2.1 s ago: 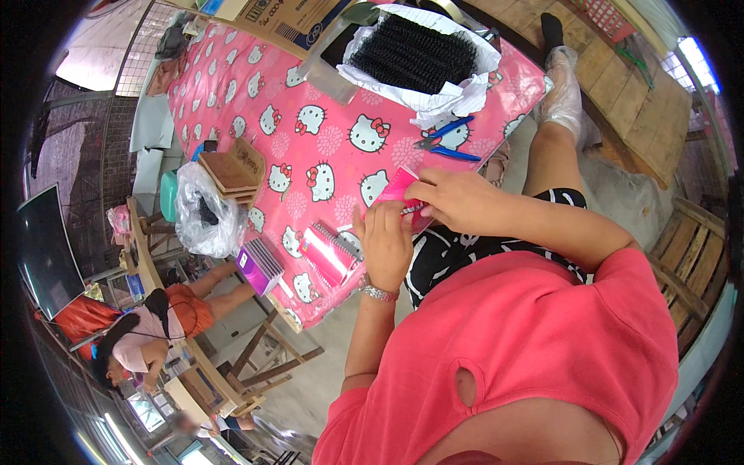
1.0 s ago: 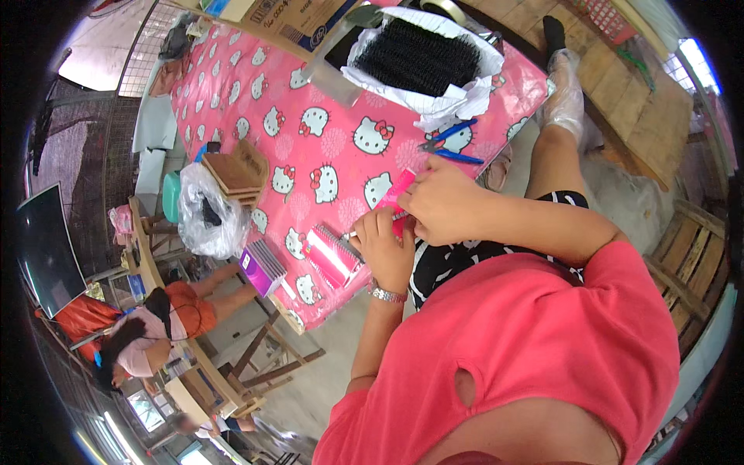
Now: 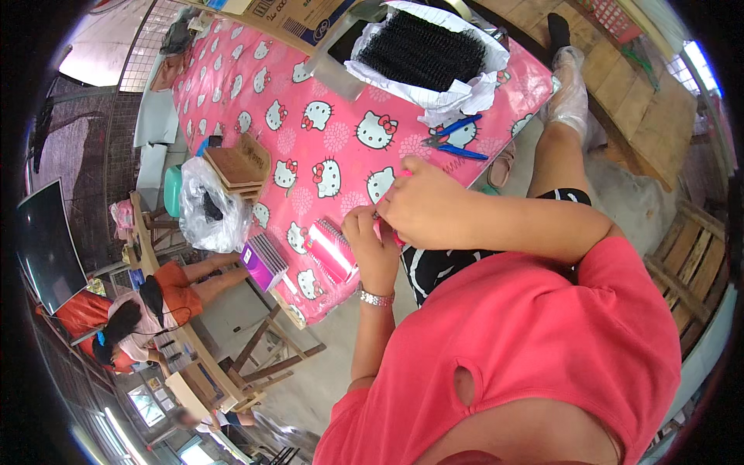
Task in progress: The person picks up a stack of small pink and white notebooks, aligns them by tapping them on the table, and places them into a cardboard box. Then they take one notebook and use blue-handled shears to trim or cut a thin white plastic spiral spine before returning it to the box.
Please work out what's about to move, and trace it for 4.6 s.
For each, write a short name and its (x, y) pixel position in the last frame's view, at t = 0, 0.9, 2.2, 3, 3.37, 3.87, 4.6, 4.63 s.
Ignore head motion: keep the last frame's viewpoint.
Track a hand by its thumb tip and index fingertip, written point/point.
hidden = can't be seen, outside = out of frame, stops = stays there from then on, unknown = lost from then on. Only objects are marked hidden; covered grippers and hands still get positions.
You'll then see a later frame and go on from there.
small pink notebook: (387, 221) hidden (391, 205) (380, 233) (406, 218) (393, 217) stops
blue-handled cutters: (453, 138) (453, 138) (400, 224) (436, 257) (442, 240) (432, 245) stops
black spiral coil: (379, 217) hidden (378, 193) (381, 229) (413, 215) (413, 217) (410, 212) (410, 212)
left hand: (384, 223)/(379, 208) (380, 212)/(367, 203) (366, 221)/(362, 213) (346, 234)/(347, 223) (402, 192)/(404, 179) (399, 246)/(411, 261) (399, 240)/(410, 253) (399, 240)/(410, 253)
right hand: (411, 226)/(411, 219) (394, 222)/(391, 215) (417, 239)/(417, 218) (434, 257)/(421, 257) (454, 255)/(444, 232) (450, 248)/(436, 228) (452, 246)/(442, 226) (452, 247)/(442, 226)

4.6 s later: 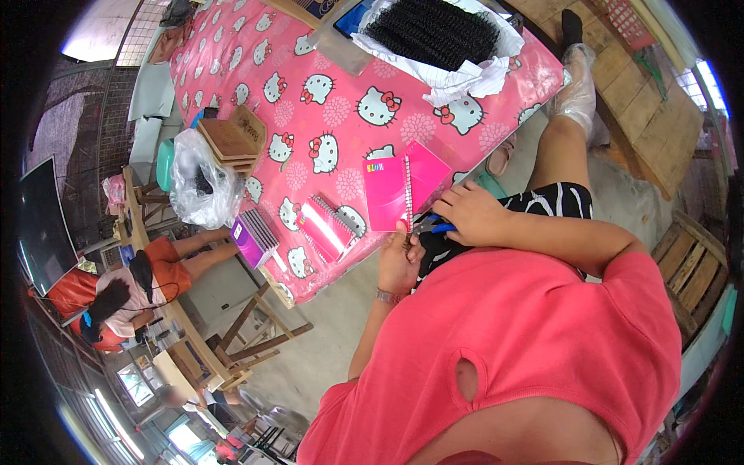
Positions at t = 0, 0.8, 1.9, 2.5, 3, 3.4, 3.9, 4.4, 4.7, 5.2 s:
small pink notebook: (387, 194) (329, 250) (313, 227) stops
blue-handled cutters: (431, 224) (453, 133) (467, 131) stops
small pink notebook: (427, 172) (427, 172) (419, 174) (431, 176) (424, 174) (422, 173) (420, 174) (405, 182) (402, 183) (399, 183)
black spiral coil: (408, 193) (328, 234) (327, 219) stops
black spiral coil: hidden hidden hidden hidden hidden hidden hidden (405, 83) (399, 107) hidden
left hand: (395, 222)/(406, 235) (306, 263)/(298, 265) (430, 203)/(422, 184) (398, 192)/(399, 177) (411, 182)/(404, 172) (419, 185)/(409, 173) (416, 184)/(407, 174) (402, 195)/(397, 185) (404, 193)/(397, 186) (408, 191)/(401, 182)
right hand: (449, 232)/(439, 210) (462, 146)/(455, 117) (420, 34)/(427, 24) (408, 36)/(409, 31) (428, 23)/(404, 10) (402, 1)/outside (415, 48)/(408, 26) (412, 84)/(402, 80) (413, 107)/(389, 108) (426, 172)/(415, 162)

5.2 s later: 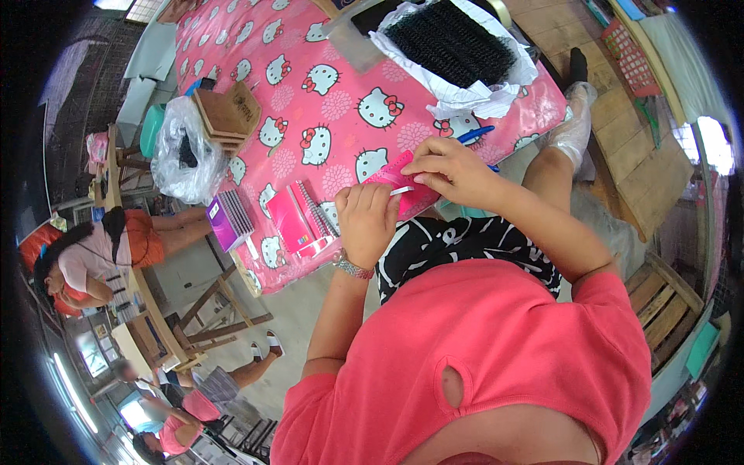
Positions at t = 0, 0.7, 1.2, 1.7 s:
small pink notebook: (395, 191) (360, 187) (378, 186) (389, 189)
left hand: (395, 198)/(389, 188) (328, 192)/(333, 179) (349, 202)/(330, 191) (371, 194)/(370, 180)
right hand: (417, 183)/(408, 172) (396, 213)/(396, 197) (422, 204)/(420, 193) (424, 192)/(416, 164)

